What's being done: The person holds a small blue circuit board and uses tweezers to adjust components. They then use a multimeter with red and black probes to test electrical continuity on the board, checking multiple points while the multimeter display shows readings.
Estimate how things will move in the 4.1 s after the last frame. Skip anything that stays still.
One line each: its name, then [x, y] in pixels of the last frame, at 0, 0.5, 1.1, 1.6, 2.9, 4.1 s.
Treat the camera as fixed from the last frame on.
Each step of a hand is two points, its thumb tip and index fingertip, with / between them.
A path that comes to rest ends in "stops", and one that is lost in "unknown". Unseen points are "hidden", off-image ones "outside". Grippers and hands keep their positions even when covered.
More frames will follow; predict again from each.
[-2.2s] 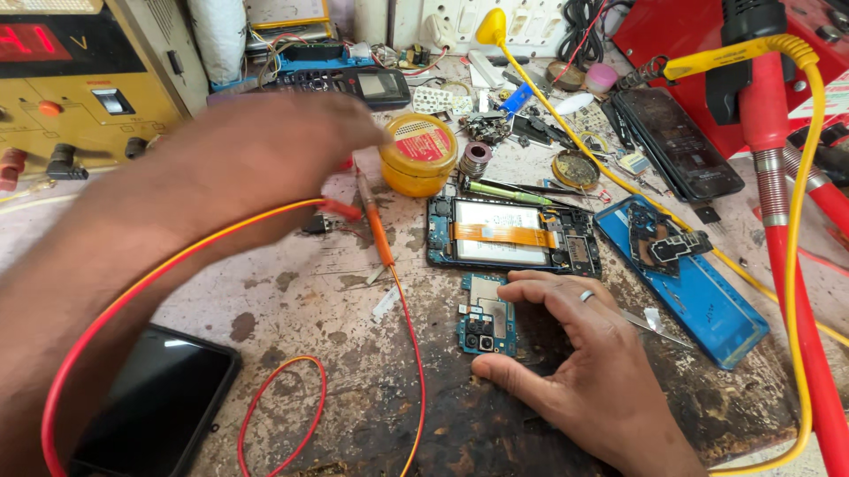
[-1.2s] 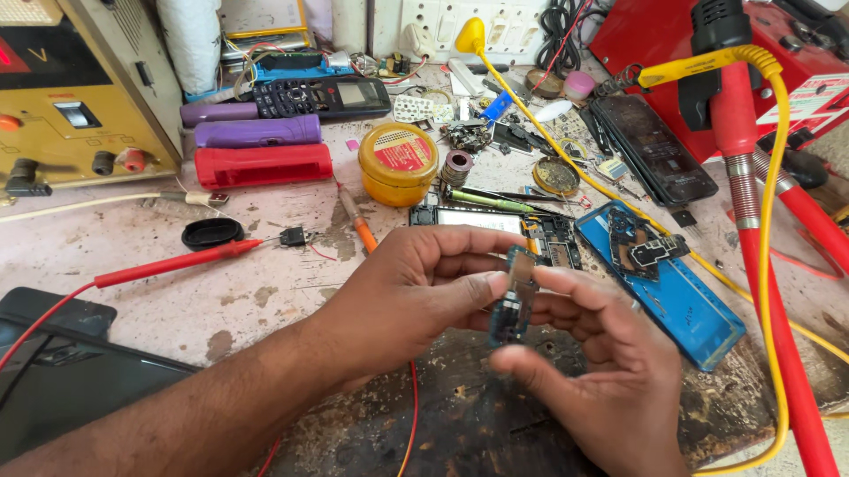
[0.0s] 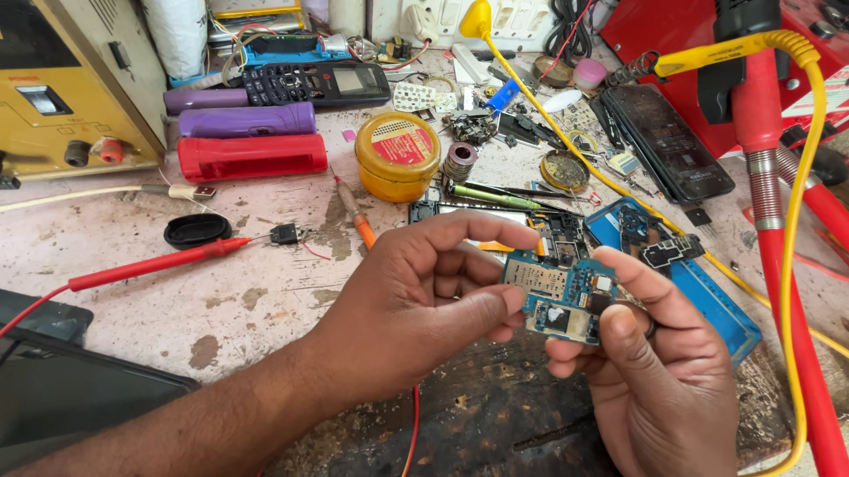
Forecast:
small blue circuit board: [558, 295] [541, 295] [553, 286] [555, 282] [505, 277] [489, 283]
black metal tweezers: [523, 189] [523, 189] [523, 189] [523, 189] [524, 196] [664, 98]
left hand: [513, 303]/[531, 243] [516, 307]/[513, 249] [519, 319]/[550, 248] [519, 314]/[545, 240] [500, 303]/[510, 265] [496, 309]/[516, 223]
right hand: [618, 313]/[600, 258] [589, 329]/[616, 271] [574, 335]/[598, 310] [580, 328]/[603, 301] [550, 194]/[539, 179] [634, 136]/[661, 89]

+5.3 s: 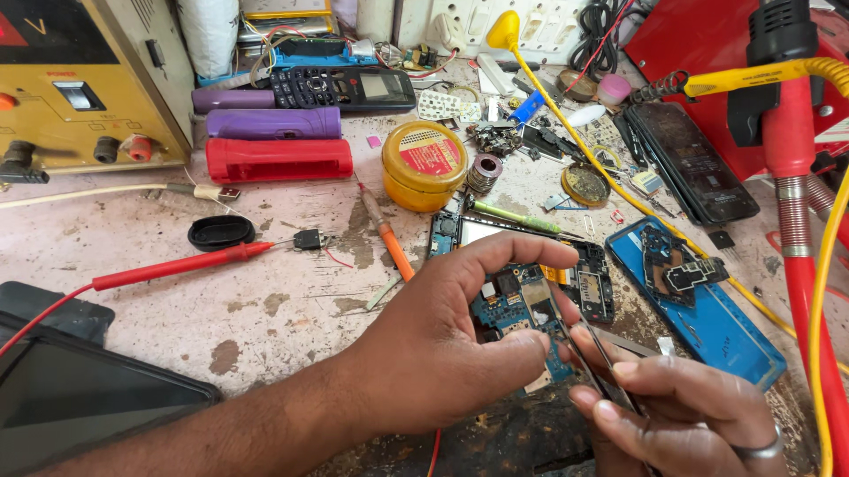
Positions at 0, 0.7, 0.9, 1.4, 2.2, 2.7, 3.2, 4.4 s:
small blue circuit board: [523, 326] [527, 334] [525, 332] [520, 324] [522, 323] [531, 312] [555, 311] [550, 326]
black metal tweezers: [613, 390] [615, 391] [610, 388] [605, 386] [606, 393] [624, 381] [643, 397] [623, 396]
left hand: [539, 347]/[567, 272] [548, 355]/[571, 285] [553, 354]/[567, 282] [572, 372]/[563, 281] [578, 376]/[567, 278] [563, 363]/[540, 241] [545, 326]/[570, 221] [543, 332]/[575, 251]
right hand: [590, 403]/[621, 390] [609, 420]/[638, 385] [609, 430]/[629, 386] [596, 422]/[617, 381] [633, 404]/[614, 366] [666, 424]/[650, 372] [617, 408]/[642, 377] [596, 459]/[588, 409]

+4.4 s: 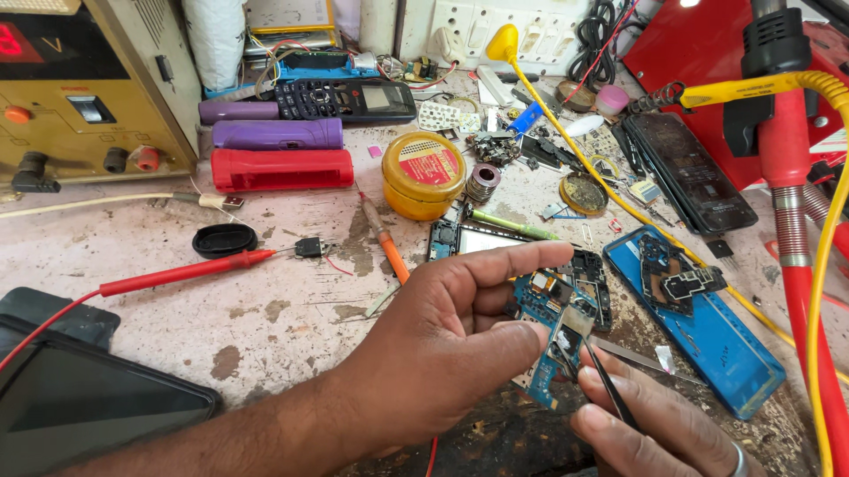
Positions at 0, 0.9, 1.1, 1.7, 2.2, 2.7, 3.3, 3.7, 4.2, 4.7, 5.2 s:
small blue circuit board: [548, 334] [557, 304] [544, 311] [547, 327] [538, 308] [542, 308] [544, 318] [548, 320] [552, 343] [541, 344] [542, 354]
black metal tweezers: [618, 404] [667, 415] [657, 411] [640, 394] [685, 422] [670, 407] [655, 402] [663, 407] [660, 423] [640, 414] [627, 400]
left hand: [540, 340]/[573, 259] [556, 337]/[557, 242] [558, 344]/[546, 254] [562, 352]/[580, 261] [556, 341]/[563, 230] [551, 345]/[560, 265] [552, 347]/[566, 267] [551, 351]/[575, 269] [554, 376]/[589, 285] [574, 379]/[594, 302] [571, 369]/[592, 320]
right hand: [596, 469]/[587, 418] [617, 397]/[641, 397] [604, 397]/[626, 399] [615, 411]/[623, 364] [646, 399]/[665, 366] [632, 392]/[637, 350] [615, 377]/[621, 338] [621, 385]/[633, 345] [611, 401]/[652, 375] [593, 398]/[625, 376] [606, 443]/[611, 404]

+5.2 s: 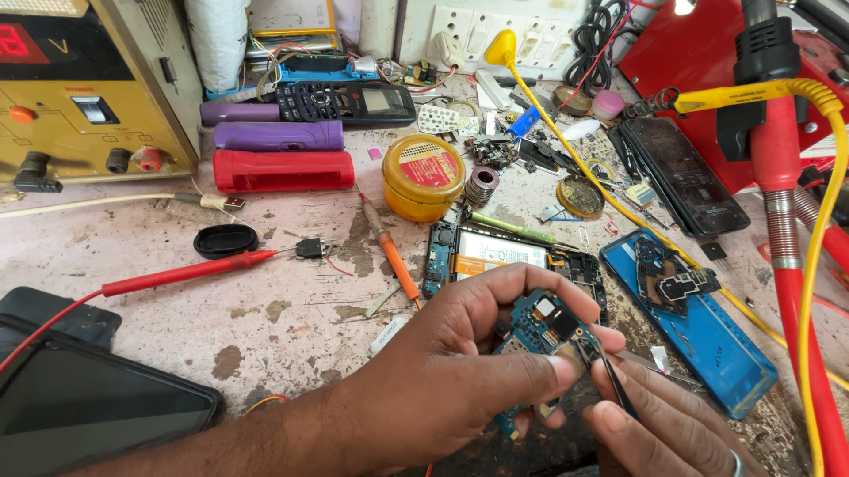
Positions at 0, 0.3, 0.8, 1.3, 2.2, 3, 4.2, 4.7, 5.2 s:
small blue circuit board: [539, 355] [539, 356] [536, 329] [540, 334] [553, 336] [543, 349] [543, 329] [531, 321] [538, 326]
black metal tweezers: [621, 401] [619, 401] [651, 418] [702, 434] [733, 421] [752, 401] [709, 418] [664, 410] [683, 407]
left hand: [566, 370]/[587, 322] [568, 369]/[592, 322] [560, 347]/[577, 280] [563, 361]/[565, 284] [557, 339]/[579, 307] [565, 342]/[584, 294] [551, 362]/[562, 267] [546, 345]/[554, 276] [548, 339]/[540, 272]
right hand: [601, 443]/[605, 405] [597, 437]/[600, 407] [611, 398]/[645, 374] [662, 382]/[664, 331] [679, 382]/[691, 358] [739, 386]/[722, 313] [674, 394]/[709, 347] [622, 384]/[645, 363] [653, 390]/[668, 343]

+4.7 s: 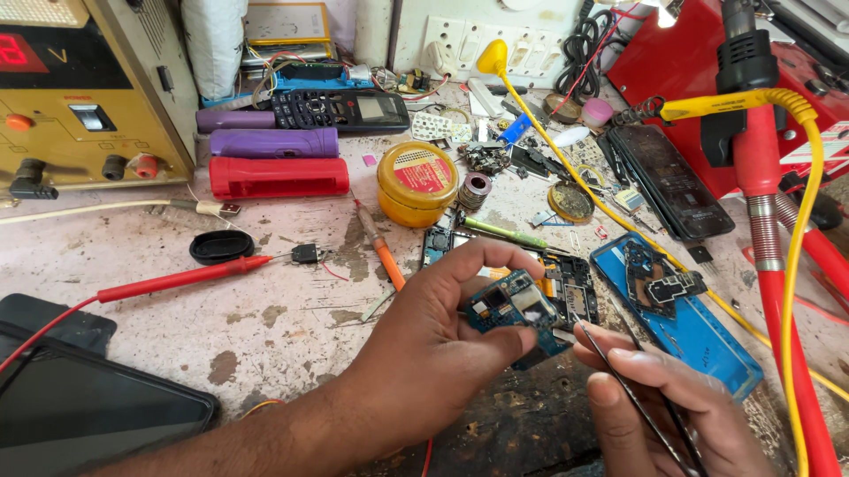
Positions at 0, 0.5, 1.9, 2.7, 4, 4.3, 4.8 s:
small blue circuit board: [517, 319] [525, 324] [551, 318] [531, 323] [513, 330] [512, 336] [508, 344]
black metal tweezers: [646, 403] [664, 400] [640, 418] [604, 414] [598, 393] [595, 400] [587, 402]
left hand: [532, 342]/[538, 276] [534, 337]/[526, 272] [527, 311]/[565, 256] [522, 302]/[532, 269] [532, 316]/[539, 250] [527, 315]/[543, 276] [529, 317]/[544, 288]
right hand: [606, 379]/[627, 359] [635, 384]/[648, 339] [608, 403]/[653, 371] [571, 405]/[611, 373] [570, 389]/[593, 368] [554, 387]/[580, 377] [548, 391]/[566, 379]

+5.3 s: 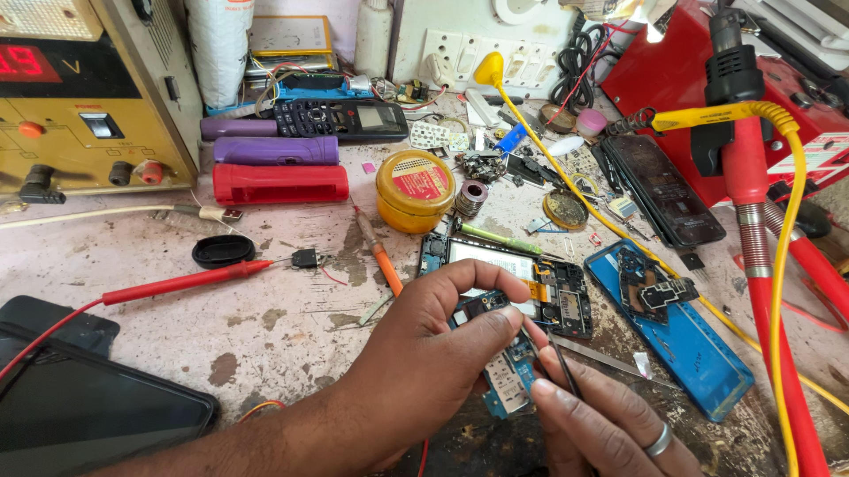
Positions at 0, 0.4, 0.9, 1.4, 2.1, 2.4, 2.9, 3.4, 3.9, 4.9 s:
small blue circuit board: [501, 352] [506, 370] [504, 355] [500, 354] [497, 353] [517, 357] [516, 356] [510, 358] [522, 367] [529, 373]
black metal tweezers: [564, 391] [614, 408] [602, 411] [584, 404] [573, 410] [597, 409] [626, 413] [594, 410] [617, 414] [622, 409]
left hand: [513, 318]/[525, 302] [520, 329]/[530, 315] [507, 330]/[512, 300] [508, 332]/[507, 306] [503, 328]/[505, 301] [518, 330]/[520, 302] [514, 334]/[521, 299] [530, 346]/[529, 315] [547, 365]/[535, 334] [555, 383]/[543, 331]
right hand: [536, 394]/[541, 387] [600, 392]/[606, 364] [561, 394]/[586, 385] [546, 385]/[564, 376] [544, 386]/[549, 356] [572, 384]/[577, 345] [584, 389]/[599, 366] [562, 394]/[572, 366] [583, 409]/[597, 387] [597, 411]/[608, 400]

